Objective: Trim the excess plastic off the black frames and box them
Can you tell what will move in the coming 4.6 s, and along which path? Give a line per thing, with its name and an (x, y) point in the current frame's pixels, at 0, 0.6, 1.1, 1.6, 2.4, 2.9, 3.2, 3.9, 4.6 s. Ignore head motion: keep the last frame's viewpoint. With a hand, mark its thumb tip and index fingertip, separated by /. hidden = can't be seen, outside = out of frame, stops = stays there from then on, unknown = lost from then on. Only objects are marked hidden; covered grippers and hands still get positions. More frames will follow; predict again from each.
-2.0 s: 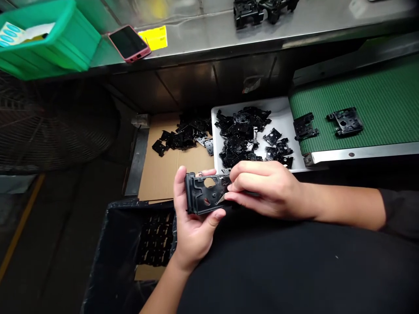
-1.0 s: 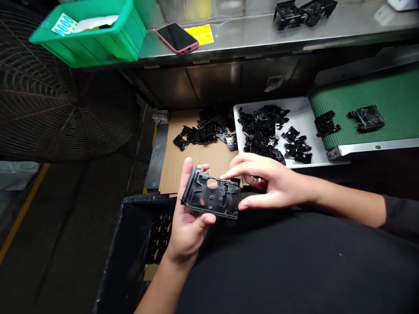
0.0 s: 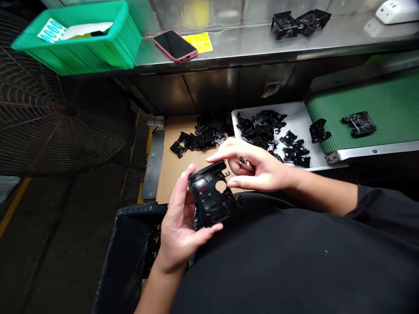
black plastic frame: (215, 196) (229, 144) (250, 128) (269, 129) (293, 150) (302, 152) (301, 150) (279, 164) (199, 221)
small metal trimming knife: (245, 164) (278, 139) (288, 114) (308, 114) (339, 138) (347, 140) (346, 138) (326, 149) (261, 197)
left hand: (225, 226)/(184, 175) (235, 165)/(204, 130) (243, 132)/(240, 127) (263, 135)/(254, 128) (301, 177)/(286, 137) (314, 177)/(296, 142) (311, 178)/(285, 134) (289, 191)/(260, 149) (218, 244)/(161, 219)
right hand: (228, 191)/(210, 162) (251, 162)/(246, 145) (263, 130)/(261, 126) (286, 132)/(278, 128) (314, 163)/(311, 148) (322, 165)/(320, 149) (324, 163)/(320, 148) (306, 178)/(300, 162) (234, 234)/(228, 215)

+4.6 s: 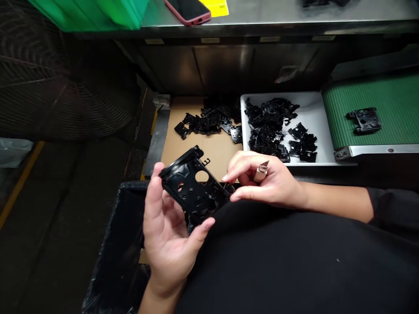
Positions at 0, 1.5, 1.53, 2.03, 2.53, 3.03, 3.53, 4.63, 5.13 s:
black plastic frame: (194, 189) (177, 259) (176, 258) (181, 261) hidden hidden hidden hidden hidden
black plastic frame: hidden hidden hidden hidden hidden (232, 132) (225, 139) (197, 157) (184, 162)
small metal trimming knife: (261, 172) (200, 226) (201, 225) (213, 219) (216, 212) (267, 171) (284, 142) (212, 162) (191, 167)
left hand: (212, 216)/(155, 180) (178, 256)/(172, 258) (178, 256)/(172, 258) (177, 254)/(172, 256) (158, 229)/(154, 231) (239, 132)/(235, 128) (220, 134)/(218, 135) (197, 168)/(172, 140) (184, 176)/(161, 143)
right hand: (229, 206)/(225, 187) (195, 234)/(199, 236) (196, 234)/(199, 235) (207, 226)/(211, 230) (209, 218)/(209, 221) (256, 176)/(254, 176) (274, 144)/(268, 145) (216, 163)/(220, 163) (197, 168)/(209, 171)

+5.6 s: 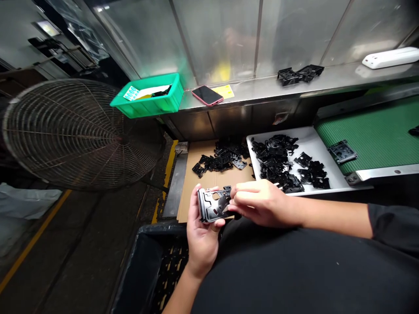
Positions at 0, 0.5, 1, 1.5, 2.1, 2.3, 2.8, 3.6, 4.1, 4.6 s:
black plastic frame: (215, 204) (220, 199) (242, 184) (275, 190) (296, 171) (300, 167) (306, 167) (316, 170) (317, 173) (307, 177)
small metal trimming knife: (226, 208) (238, 192) (278, 181) (299, 166) (337, 165) (334, 161) (335, 159) (361, 166) (358, 164) (344, 165)
left hand: (221, 218)/(198, 187) (216, 214)/(199, 181) (255, 216)/(217, 168) (282, 219)/(249, 169) (307, 184)/(269, 160) (305, 173)/(283, 165) (310, 169)/(294, 166) (323, 198)/(298, 158) (337, 200)/(310, 168) (325, 200)/(301, 169)
right hand: (232, 211)/(241, 213) (244, 194)/(239, 190) (258, 204)/(257, 186) (284, 186)/(272, 166) (320, 182)/(313, 171) (317, 174)/(313, 168) (323, 172)/(317, 168) (343, 181)/(338, 171) (344, 184)/(334, 171) (330, 185)/(321, 173)

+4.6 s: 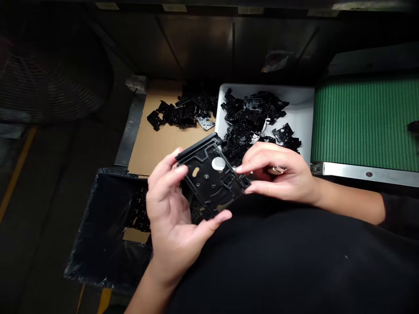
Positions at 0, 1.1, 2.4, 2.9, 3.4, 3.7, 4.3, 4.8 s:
black plastic frame: (212, 176) (61, 223) (72, 235) (131, 244) (147, 242) hidden hidden hidden
small metal trimming knife: (276, 170) (143, 220) (73, 261) (145, 232) (157, 230) (150, 226) (220, 190) (252, 164)
left hand: (228, 210)/(187, 168) (118, 245)/outside (81, 242)/(98, 223) (134, 237)/(131, 239) (148, 239)/(143, 240) (133, 223)/(125, 226) (219, 131)/(217, 125) (187, 140)/(187, 137)
right hand: (243, 193)/(237, 176) (110, 244)/(96, 227) (75, 260)/(58, 264) (141, 239)/(144, 240) (154, 235)/(155, 238) (144, 234)/(146, 234) (202, 191)/(207, 190) (238, 168)/(234, 165)

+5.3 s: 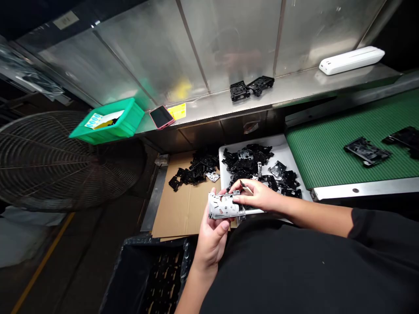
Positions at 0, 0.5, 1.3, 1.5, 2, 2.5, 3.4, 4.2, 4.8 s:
black plastic frame: (225, 205) (229, 208) (237, 218) (239, 219) (245, 230) (250, 216) (244, 229) (251, 214) (243, 220)
small metal trimming knife: (245, 189) (241, 214) (248, 224) (251, 226) (283, 214) (286, 213) (288, 211) (281, 211) (272, 213)
left hand: (227, 218)/(214, 191) (236, 220)/(207, 190) (246, 231)/(219, 196) (247, 233)/(220, 197) (246, 248)/(222, 200) (264, 253)/(220, 196) (258, 256)/(219, 210) (247, 218)/(243, 207) (239, 224)/(240, 214)
right hand: (229, 200)/(229, 196) (248, 217)/(243, 211) (255, 228)/(255, 229) (257, 231)/(257, 232) (273, 241)/(254, 209) (260, 240)/(262, 216) (266, 229)/(255, 206) (260, 221)/(260, 214) (251, 225)/(254, 219)

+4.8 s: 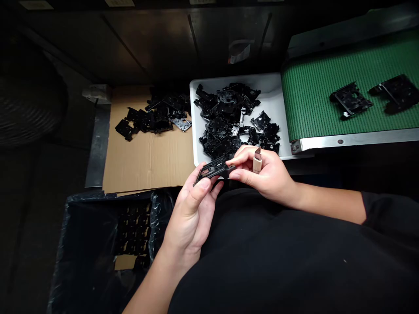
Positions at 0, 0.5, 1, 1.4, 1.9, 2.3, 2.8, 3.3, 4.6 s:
black plastic frame: (215, 171) (200, 172) (136, 204) (78, 230) (5, 257) outside outside outside (102, 243)
small metal trimming knife: (257, 160) (249, 170) (203, 200) (145, 222) (88, 240) (54, 264) (31, 291) (6, 312) (73, 278)
left hand: (208, 176)/(210, 164) (204, 192)/(181, 154) (161, 237)/(85, 206) (112, 263)/(47, 261) (67, 291)/outside outside outside unknown
right hand: (227, 176)/(230, 169) (216, 190)/(214, 174) (171, 225)/(157, 205) (118, 249)/(95, 228) (64, 271)/(53, 244) (19, 300)/(12, 269) outside outside (69, 291)/(62, 284)

